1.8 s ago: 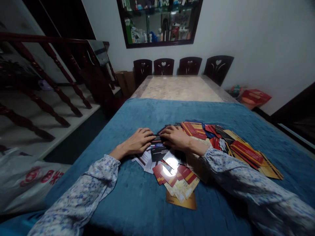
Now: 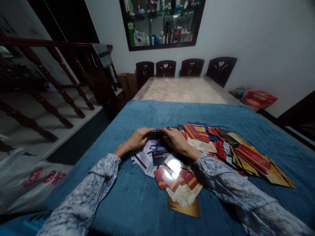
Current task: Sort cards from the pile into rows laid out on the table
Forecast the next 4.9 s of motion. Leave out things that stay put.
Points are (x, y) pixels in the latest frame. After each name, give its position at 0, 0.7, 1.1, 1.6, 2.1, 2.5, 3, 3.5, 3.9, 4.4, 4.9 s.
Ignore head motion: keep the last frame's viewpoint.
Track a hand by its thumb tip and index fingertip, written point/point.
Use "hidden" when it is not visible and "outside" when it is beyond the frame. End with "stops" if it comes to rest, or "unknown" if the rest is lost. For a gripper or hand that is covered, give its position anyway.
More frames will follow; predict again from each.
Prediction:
black card with white text: (156, 134) (157, 131) (158, 120) (156, 114) stops
left hand: (148, 136)/(156, 131) (149, 133)/(157, 125) (152, 126)/(157, 115) (151, 119)/(154, 111) (150, 117)/(153, 111) (149, 117)/(153, 113) (150, 117)/(152, 114) (149, 117)/(152, 115) (150, 116)/(152, 110) (149, 117)/(152, 111) (149, 120)/(153, 114)
right hand: (164, 136)/(158, 130) (163, 136)/(159, 125) (164, 126)/(160, 116) (161, 119)/(160, 112) (159, 118)/(159, 112) (160, 117)/(160, 114) (160, 116)/(160, 115) (160, 116)/(160, 115) (160, 116)/(160, 115) (162, 118)/(161, 115) (164, 120)/(162, 116)

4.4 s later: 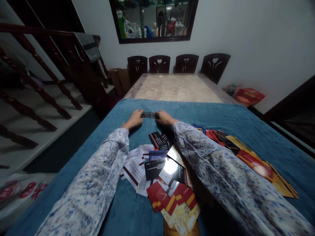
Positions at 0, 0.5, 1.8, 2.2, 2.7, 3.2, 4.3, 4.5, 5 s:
beige printed card: hidden hidden (177, 153) (175, 155) (170, 156) (170, 158) (168, 147) stops
left hand: (142, 119)/(145, 112) (141, 122)/(146, 116) (174, 159)/(179, 150) (170, 157)/(175, 151) (165, 162)/(169, 155) (164, 162)/(169, 158) (158, 149)/(166, 144) (158, 149)/(166, 144) (157, 149)/(167, 142)
right hand: (156, 120)/(155, 117) (158, 123)/(156, 118) (182, 159)/(181, 155) (178, 164)/(177, 156) (174, 166)/(172, 158) (176, 164)/(174, 161) (179, 148)/(171, 142) stops

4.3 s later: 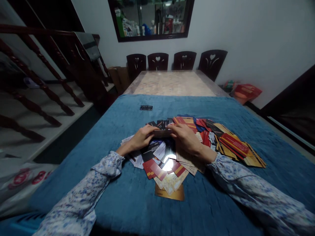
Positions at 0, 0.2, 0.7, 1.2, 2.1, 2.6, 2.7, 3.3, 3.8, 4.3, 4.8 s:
beige printed card: (162, 133) (162, 133) (161, 133) (161, 133) (162, 131) (162, 131) (162, 130) (162, 130) (161, 129) (158, 128) (147, 120)
left hand: (153, 134)/(160, 131) (153, 135)/(160, 130) (152, 134)/(161, 128) (152, 135)/(161, 128) (153, 134)/(162, 126) (156, 134)/(163, 123) (156, 135)/(163, 123) (158, 136)/(162, 124) (156, 136)/(161, 121) (153, 133)/(157, 122) (142, 125)/(146, 116)
right hand: (172, 134)/(165, 129) (172, 134)/(164, 130) (171, 134)/(164, 130) (171, 134)/(164, 129) (171, 134)/(164, 127) (172, 134)/(164, 126) (172, 134)/(164, 125) (169, 134)/(164, 126) (168, 134)/(164, 125) (164, 133)/(163, 125) (153, 125)/(153, 121)

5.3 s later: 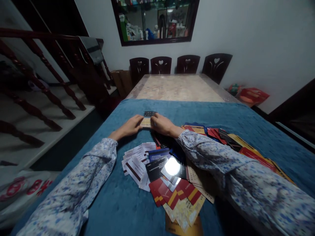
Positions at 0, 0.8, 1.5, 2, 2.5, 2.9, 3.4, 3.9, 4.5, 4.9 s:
black card with white text: hidden hidden hidden hidden hidden hidden (159, 139) (157, 139) (154, 141) (153, 141)
left hand: (142, 127)/(146, 120) (143, 127)/(147, 121) (144, 125)/(147, 124) (143, 125)/(146, 120) (142, 126)/(146, 120) (143, 131)/(149, 122) (146, 142)/(161, 134) (143, 142)/(157, 134) (143, 141)/(154, 136) (140, 142)/(152, 138)
right hand: (151, 127)/(152, 123) (152, 127)/(154, 125) (151, 127)/(154, 126) (155, 126)/(156, 124) (160, 126)/(159, 122) (163, 132)/(164, 128) (155, 146)/(160, 136) (156, 146)/(160, 139) (156, 146)/(159, 142) (156, 146)/(158, 143)

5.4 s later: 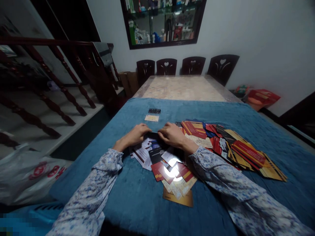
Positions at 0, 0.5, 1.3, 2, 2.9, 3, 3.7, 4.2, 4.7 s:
black card with white text: (154, 135) (154, 130) (156, 129) (156, 125) (156, 113) stops
left hand: (144, 134)/(153, 133) (147, 130)/(154, 129) (148, 130)/(154, 124) (149, 130)/(153, 119) (148, 118)/(154, 109) (148, 117)/(153, 109) (149, 113)/(154, 109) stops
right hand: (158, 133)/(160, 137) (161, 129)/(158, 129) (163, 133)/(159, 124) (164, 129)/(160, 120) (163, 118)/(161, 111) (162, 116)/(160, 111) (160, 114)/(160, 110) stops

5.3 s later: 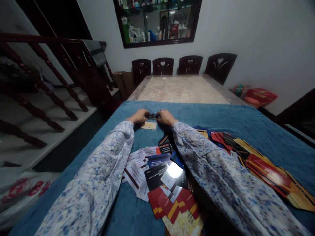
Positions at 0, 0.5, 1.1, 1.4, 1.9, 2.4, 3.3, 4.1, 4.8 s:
left hand: (145, 119)/(150, 116) (146, 119)/(150, 116) (144, 120)/(149, 119) (145, 123)/(148, 121) (140, 134)/(148, 131) (132, 153)/(140, 150) (126, 177)/(133, 165) (128, 168)/(133, 158) (124, 162)/(128, 164)
right hand: (157, 119)/(156, 117) (157, 119)/(156, 117) (159, 120)/(157, 117) (158, 121)/(156, 119) (154, 131)/(151, 132) (146, 153)/(145, 153) (138, 175)/(139, 170) (139, 168)/(137, 160) (138, 158)/(140, 159)

